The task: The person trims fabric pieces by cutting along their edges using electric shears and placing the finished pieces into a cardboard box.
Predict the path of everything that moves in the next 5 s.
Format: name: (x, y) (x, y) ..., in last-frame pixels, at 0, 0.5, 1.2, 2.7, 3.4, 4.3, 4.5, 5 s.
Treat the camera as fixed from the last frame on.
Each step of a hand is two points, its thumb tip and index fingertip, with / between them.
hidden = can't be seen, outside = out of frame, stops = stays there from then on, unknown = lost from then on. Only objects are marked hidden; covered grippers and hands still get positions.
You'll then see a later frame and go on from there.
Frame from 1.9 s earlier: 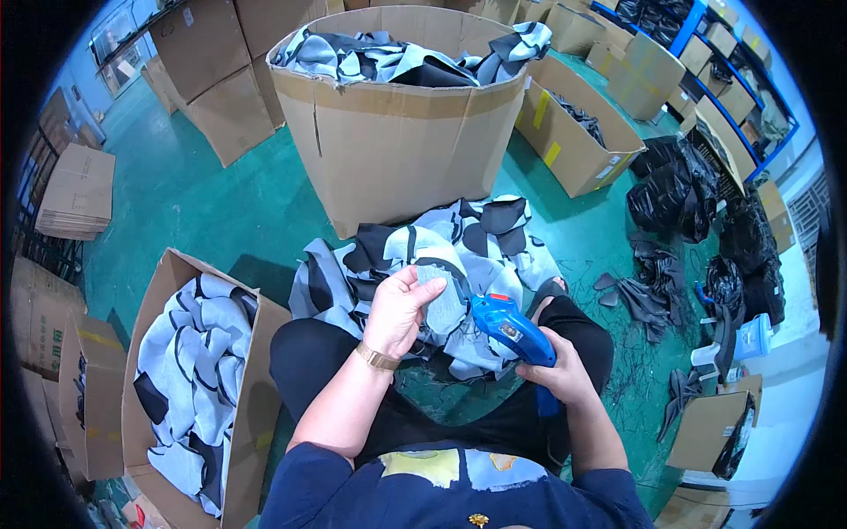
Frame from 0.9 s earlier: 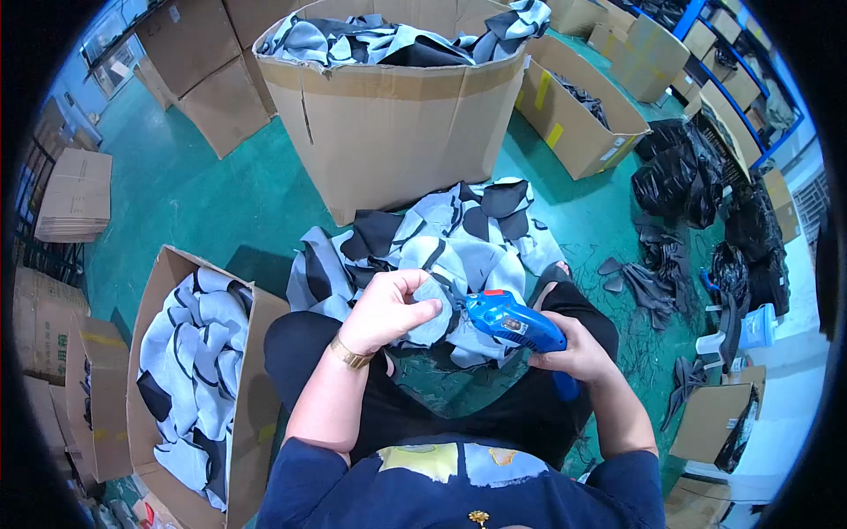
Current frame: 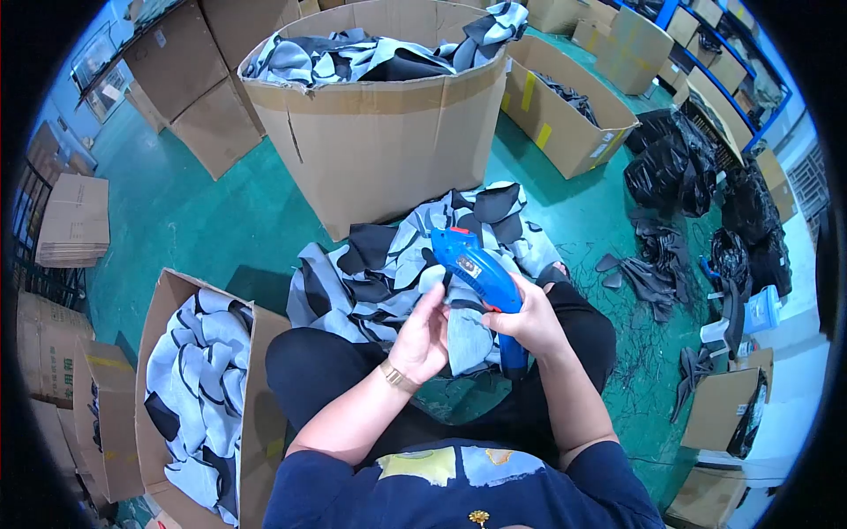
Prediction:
blue electric shears: (479, 272) (490, 278) (475, 288) (482, 278) (501, 317) (524, 261) (543, 251) (561, 242)
gray fabric piece with black trim: (466, 331) (440, 292) (416, 287) (449, 306) (425, 320) (428, 335) (380, 316) (163, 419)
left hand: (437, 286)/(466, 284) (404, 279)/(421, 267) (416, 279)/(422, 266) (409, 281)/(413, 278) (417, 286)/(418, 278) (425, 302)/(424, 300) (344, 279)/(348, 283) (157, 354)/(136, 346)
right hand: (481, 323)/(485, 289) (497, 334)/(495, 296) (490, 330)/(488, 300) (483, 322)/(488, 291) (519, 357)/(511, 327) (532, 307)/(522, 284) (544, 280)/(531, 263) (567, 271)/(550, 256)

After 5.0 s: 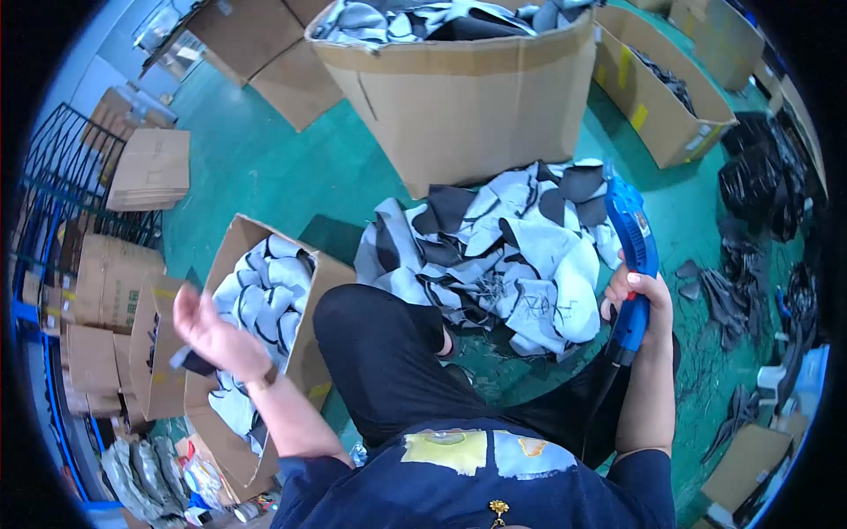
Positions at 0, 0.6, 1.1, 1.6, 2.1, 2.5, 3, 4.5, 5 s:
blue electric shears: (634, 241) (634, 235) (622, 252) (630, 245) (576, 272) (585, 259) (607, 250) (549, 317) (547, 319)
gray fabric piece with black trim: hidden hidden hidden (486, 279) (523, 337) (540, 335) (512, 313) (449, 231) (442, 234)
left hand: (202, 297)/(184, 290) (456, 305)/(454, 306) (455, 319)/(456, 312) (480, 292)/(475, 286) (538, 283)/(550, 294) (527, 317)/(553, 307) (500, 259)/(518, 243) (477, 245)/(474, 233) (476, 248)/(473, 236)
right hand: (634, 276)/(620, 254) (638, 274)/(621, 256) (621, 290)/(609, 272) (625, 283)/(615, 262) (561, 323)/(568, 279) (576, 296)/(574, 275) (592, 267)/(593, 260) (546, 367)/(561, 329) (545, 370)/(557, 332)

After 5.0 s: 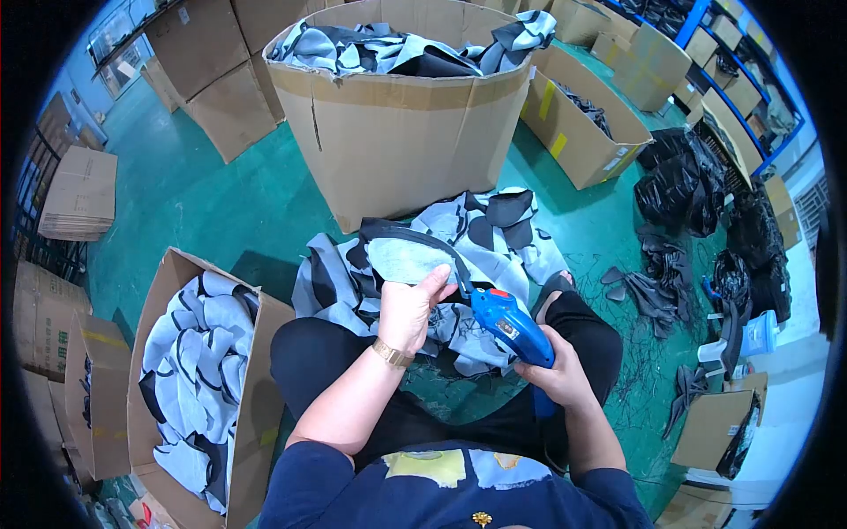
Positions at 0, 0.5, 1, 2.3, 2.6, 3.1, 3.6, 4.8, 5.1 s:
blue electric shears: (512, 327) (518, 324) (538, 293) (518, 330) (518, 323) (523, 270) (521, 337) (528, 319) (517, 342)
gray fabric piece with black trim: (410, 258) (418, 259) (443, 269) (427, 265) (435, 269) (471, 299) (444, 310) (448, 301) (448, 313)
left hand: (444, 269)/(439, 259) (454, 277)/(451, 269) (472, 297)/(469, 281) (449, 281)/(441, 261) (457, 289)/(450, 265) (461, 276)/(463, 260) (445, 274)/(451, 258) (447, 280)/(448, 259) (451, 281)/(455, 260)
right hand: (519, 371)/(522, 337) (523, 368)/(524, 335) (537, 340)/(539, 307) (525, 373)/(524, 337) (525, 365)/(523, 332) (525, 316)/(523, 285) (535, 378)/(515, 359) (540, 358)/(518, 341) (534, 380)/(512, 362)

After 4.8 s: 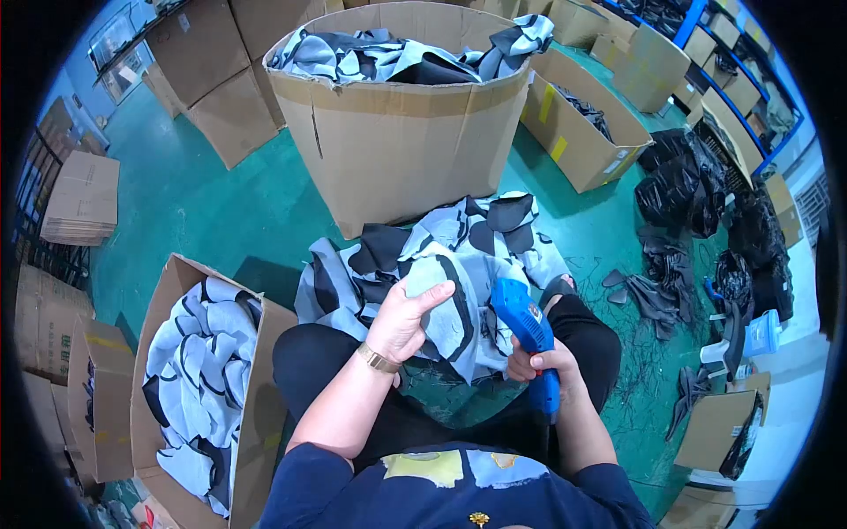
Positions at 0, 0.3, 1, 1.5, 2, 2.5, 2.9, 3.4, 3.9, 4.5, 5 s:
blue electric shears: (527, 324) (516, 347) (512, 344) (532, 304) (512, 336) (512, 332) (514, 331) (511, 328) (486, 278) (505, 282) (506, 326)
gray fabric piece with black trim: (447, 307) (448, 319) (449, 314) (452, 306) (435, 293) (430, 287) (431, 289) (438, 304) (470, 337) (434, 287) (415, 276)
left hand: (446, 286)/(447, 266) (449, 287)/(454, 266) (460, 299)/(458, 268) (446, 279)/(455, 264) (446, 285)/(447, 272) (449, 293)/(445, 275) (447, 309)/(451, 278) (445, 331)/(456, 308) (474, 304)/(471, 316) (430, 271)/(443, 269) (439, 283)/(437, 270)
right hand: (539, 362)/(517, 346) (533, 385)/(511, 367) (527, 384)/(503, 367) (540, 352)/(524, 332) (519, 380)/(521, 348) (519, 376)/(522, 343) (527, 376)/(517, 346) (525, 373)/(515, 341) (491, 324)/(498, 293) (510, 327)/(515, 290) (512, 372)/(510, 339)

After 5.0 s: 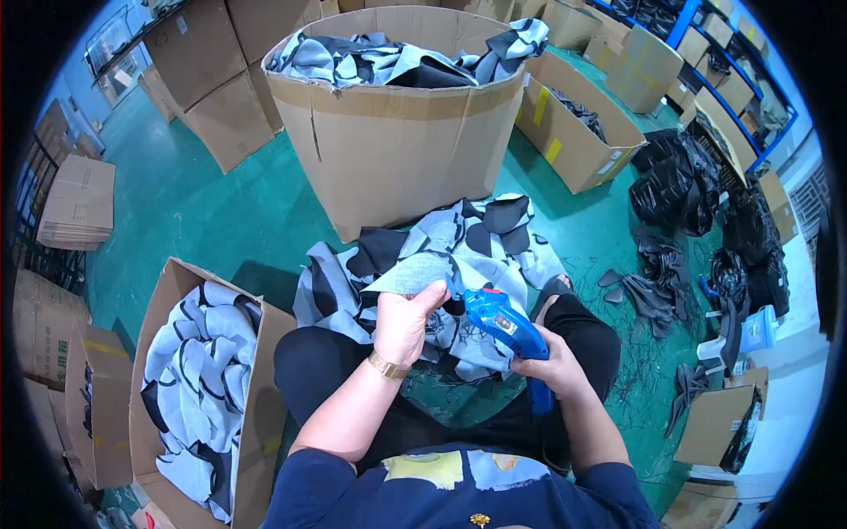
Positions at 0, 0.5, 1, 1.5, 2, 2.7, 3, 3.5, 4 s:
blue electric shears: (507, 324) (511, 318) (515, 295) (480, 266) (520, 332) (510, 331) (507, 315) (530, 277) (482, 266)
gray fabric piece with black trim: (417, 276) (416, 275) (431, 279) (446, 274) (435, 283) (440, 268) (438, 268) (440, 284) (452, 298)
left hand: (441, 282)/(438, 270) (442, 290)/(438, 272) (449, 311)/(453, 298) (471, 303)/(468, 280) (439, 281)/(444, 266) (451, 294)/(453, 276) (454, 299)/(456, 279) (449, 292)/(453, 275) (455, 294)/(465, 282)
right hand: (514, 369)/(511, 337) (519, 363)/(513, 330) (526, 345)/(521, 316) (482, 314)/(491, 277) (533, 374)/(512, 355) (523, 371)/(501, 353) (523, 355)/(498, 339) (534, 324)/(521, 302) (478, 317)/(492, 279)

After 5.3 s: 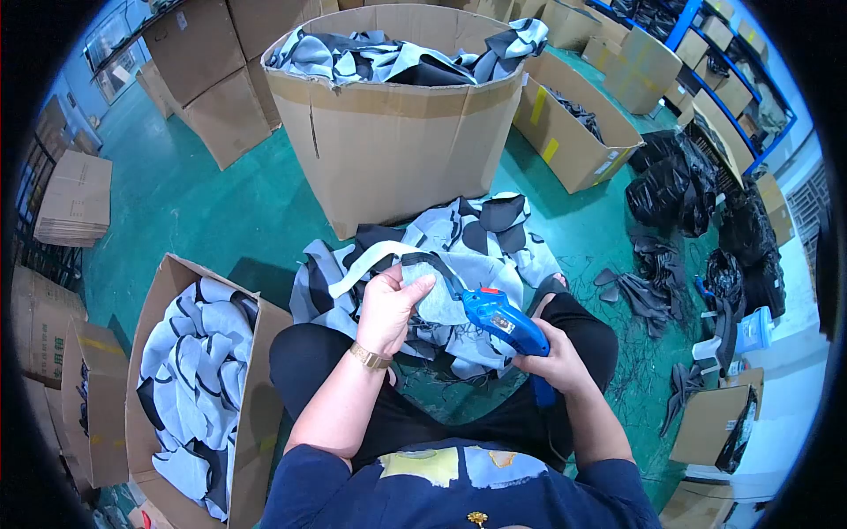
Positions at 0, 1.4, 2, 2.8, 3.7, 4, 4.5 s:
blue electric shears: (507, 323) (521, 299) (504, 331) (509, 321) (507, 329) (507, 324) (549, 246)
gray fabric piece with black trim: (423, 284) (451, 315) (442, 312) (440, 321) (436, 329) (433, 336) (427, 315)
left hand: (430, 278)/(431, 267) (441, 287)/(447, 283) (430, 281)/(421, 260) (439, 300)/(441, 283) (431, 302)/(438, 284) (431, 315)/(442, 301) (388, 285)/(393, 268)
right hand: (516, 362)/(514, 332) (528, 346)/(523, 320) (511, 375)/(507, 341) (524, 364)/(514, 332) (521, 373)/(507, 346) (522, 366)/(510, 339) (549, 274)/(539, 256)

